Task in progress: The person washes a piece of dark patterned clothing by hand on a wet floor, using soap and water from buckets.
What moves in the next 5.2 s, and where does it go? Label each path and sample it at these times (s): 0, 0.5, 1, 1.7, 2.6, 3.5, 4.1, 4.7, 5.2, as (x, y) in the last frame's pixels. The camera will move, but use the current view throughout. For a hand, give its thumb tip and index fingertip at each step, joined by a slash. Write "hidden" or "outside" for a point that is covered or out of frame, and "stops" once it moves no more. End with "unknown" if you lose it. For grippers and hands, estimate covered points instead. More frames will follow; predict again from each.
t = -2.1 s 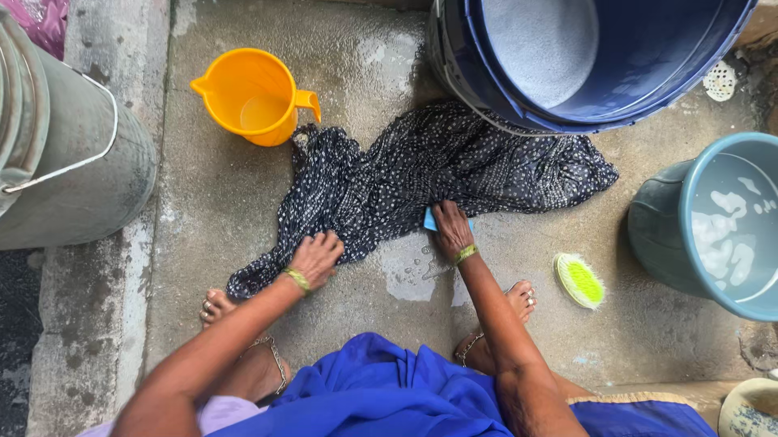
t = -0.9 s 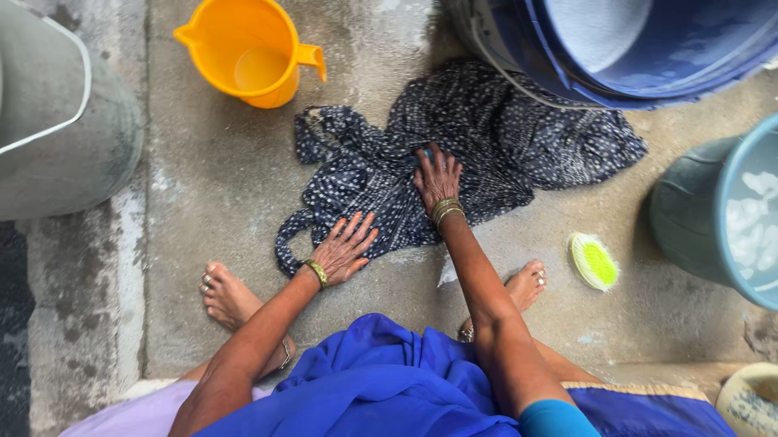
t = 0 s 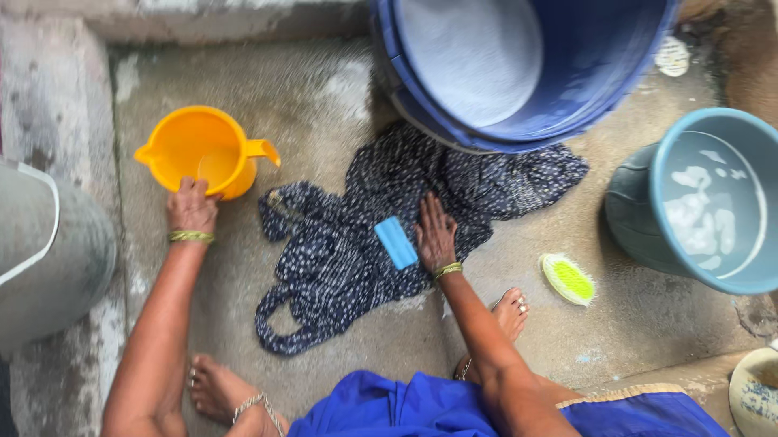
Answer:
yellow plastic mug: (203, 154) outside (437, 8) (529, 52) (342, 310) (128, 144) (152, 169) stops
blue soap bar: (395, 243) (395, 243) (395, 243) (395, 243) (395, 243) (383, 206) (397, 218) (348, 272) (357, 273)
left hand: (221, 194)/(203, 181) (381, 30)/outside (470, 53)/(468, 36) (502, 65)/(514, 54) (365, 311)/(348, 275) (142, 187)/(133, 178) (345, 376)/(350, 342) (376, 386)/(371, 357) (296, 231)/(297, 214)
right hand: (415, 226)/(422, 199) (420, 236)/(428, 211) (426, 236)/(431, 214) (430, 234)/(432, 215) (367, 216)/(355, 215) (366, 230)/(369, 198) (391, 235)/(382, 207) (354, 293)/(335, 276) (363, 295)/(344, 276)

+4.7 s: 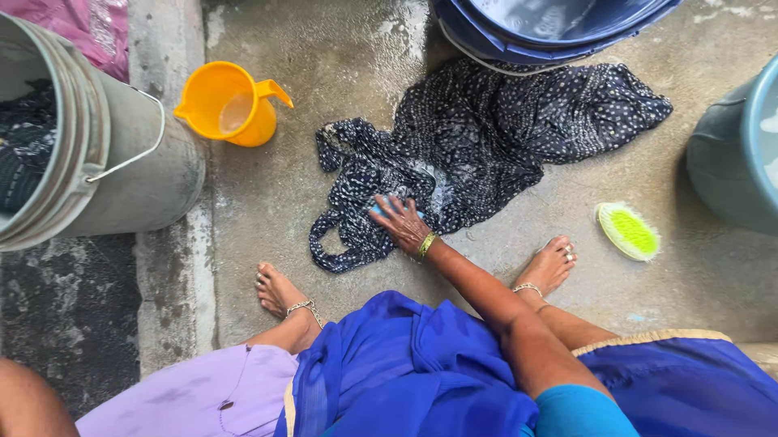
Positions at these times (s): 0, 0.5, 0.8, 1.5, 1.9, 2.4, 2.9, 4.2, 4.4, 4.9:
dark dotted garment: (462, 158) (462, 158) (462, 158) (463, 107) (467, 105) (460, 122) (456, 118) (452, 112) (454, 116) (445, 114)
blue soap bar: (384, 209) (392, 210) (392, 209) (467, 111) (463, 125) (375, 169) (372, 181) (418, 123) (434, 124) (434, 124)
left hand: (377, 275)/(377, 254) (316, 126)/(320, 115) (375, 192)/(346, 172) (372, 167)/(365, 147) (388, 253)/(397, 245) (360, 268)/(363, 255) (369, 245)/(364, 238) (330, 218)/(328, 222) (330, 207)/(327, 211) (341, 197)/(340, 199)
right hand: (388, 230)/(372, 211) (397, 232)/(380, 211) (397, 226)/(378, 208) (473, 132)/(462, 106) (469, 143)/(472, 113) (395, 185)/(384, 173) (381, 195)/(364, 177) (419, 136)/(416, 115) (391, 156)/(390, 133) (352, 204)/(348, 197)

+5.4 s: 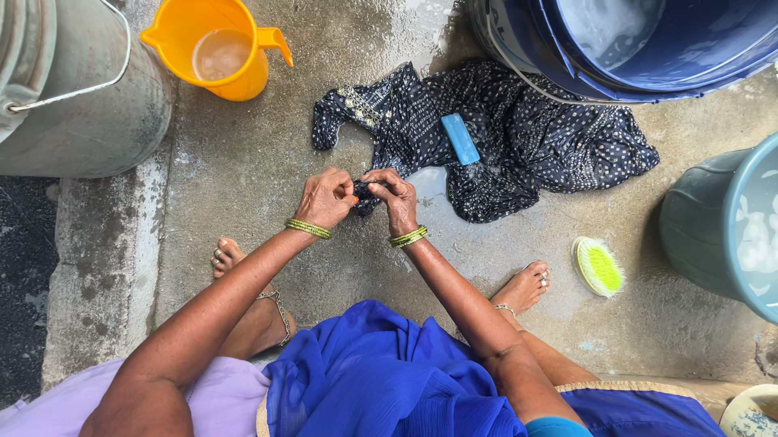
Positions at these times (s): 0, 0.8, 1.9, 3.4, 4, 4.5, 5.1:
blue soap bar: (459, 138) (459, 138) (459, 138) (459, 138) (352, 231) (365, 173) (423, 160)
left hand: (353, 196)/(345, 194) (328, 187)/(329, 186) (301, 280)/(299, 278) (320, 316)/(327, 304) (325, 313)/(323, 300) (337, 276)/(342, 245) (388, 196)/(392, 181)
right hand: (369, 188)/(368, 184) (332, 230)/(337, 217) (342, 288)/(331, 278) (353, 200)/(349, 189) (328, 237)/(314, 217) (359, 189)/(351, 164) (429, 140)/(426, 129)

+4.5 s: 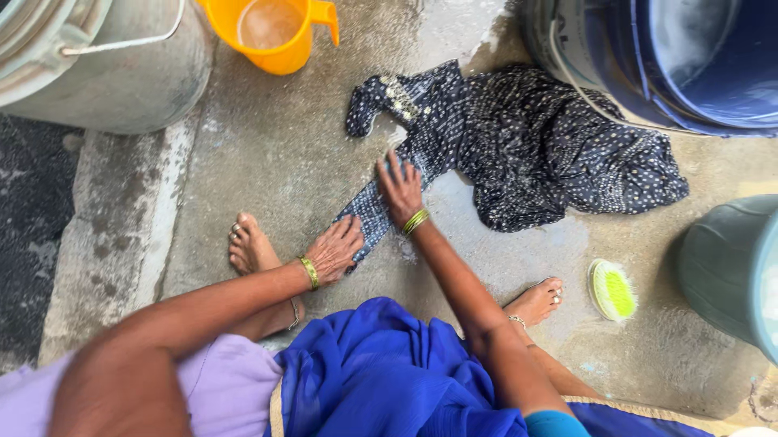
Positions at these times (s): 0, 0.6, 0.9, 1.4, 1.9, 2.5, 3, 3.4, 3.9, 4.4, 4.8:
dark dotted garment: (498, 140) (511, 151) (498, 165) (490, 174) (491, 168) (487, 172) (485, 174) (481, 175) (477, 175) (487, 177) (496, 177)
blue soap bar: (395, 172) (456, 167) (378, 209) (422, 178) (524, 185) (347, 239) (383, 215) (511, 158) (477, 159) (441, 160) (395, 195)
left hand: (350, 271)/(358, 240) (408, 196)/(415, 182) (356, 269)/(369, 259) (350, 285)/(355, 278) (365, 257)/(369, 248) (348, 280)/(352, 271) (351, 279)/(352, 277) (350, 279)/(357, 273) (359, 212)/(353, 212) (369, 188)/(361, 180) (375, 258)/(368, 252)
right hand: (383, 186)/(379, 160) (464, 147)/(462, 135) (369, 227)/(357, 208) (400, 197)/(387, 167) (510, 192)/(513, 171) (361, 251)/(345, 234) (372, 234)/(350, 211) (494, 162)/(490, 142) (496, 170)/(503, 149) (426, 183)/(417, 157) (392, 225)/(383, 200)

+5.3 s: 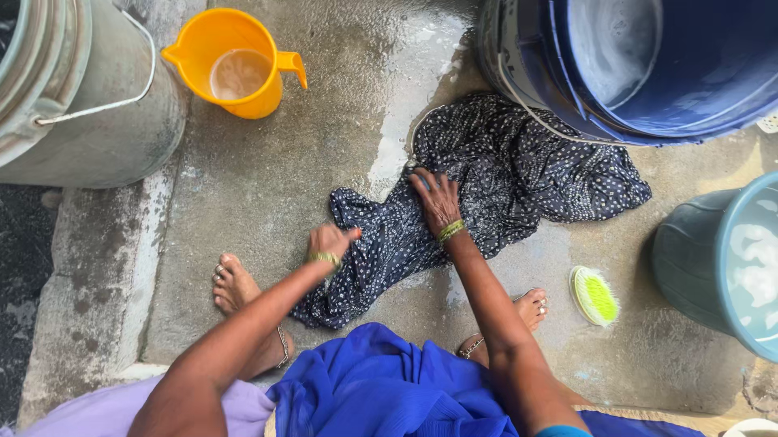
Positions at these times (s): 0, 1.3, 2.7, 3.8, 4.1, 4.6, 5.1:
blue soap bar: (427, 183) (437, 198) stops
left hand: (360, 237)/(341, 246) (314, 206)/(326, 194) (310, 207)/(319, 193) (317, 173)/(305, 162) (306, 151)/(305, 149) (268, 184)/(258, 180) (281, 162)/(285, 158)
right hand: (428, 195)/(414, 174) (386, 226)/(378, 219) (365, 225)/(356, 214) (353, 240)/(357, 234) (360, 253)/(353, 248) (357, 285)/(339, 276) (359, 229)/(343, 215)

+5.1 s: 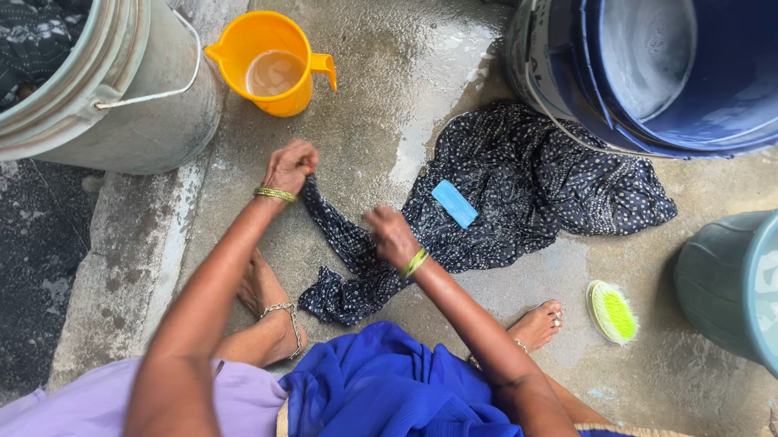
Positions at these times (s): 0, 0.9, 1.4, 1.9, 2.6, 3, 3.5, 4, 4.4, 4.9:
blue soap bar: (453, 204) (453, 204) (453, 204) (453, 204) (453, 204) (453, 204) (450, 189) (446, 195) (390, 195) (349, 204)
left hand: (306, 164)/(310, 160) (372, 172)/(374, 169) (367, 184)/(382, 181) (361, 179)/(382, 169) (367, 166)/(373, 144) (379, 80)/(377, 55) (383, 232)/(376, 238) (325, 245)/(319, 222) (370, 289)/(383, 261) (369, 307)/(390, 276)
right hand: (378, 233)/(363, 218) (393, 183)/(389, 175) (403, 178)/(393, 171) (416, 207)/(397, 197) (414, 188)/(438, 186) (434, 102)/(449, 77) (445, 202)/(453, 182) (445, 212)/(449, 181) (405, 211)/(387, 195) (357, 225)/(337, 202)

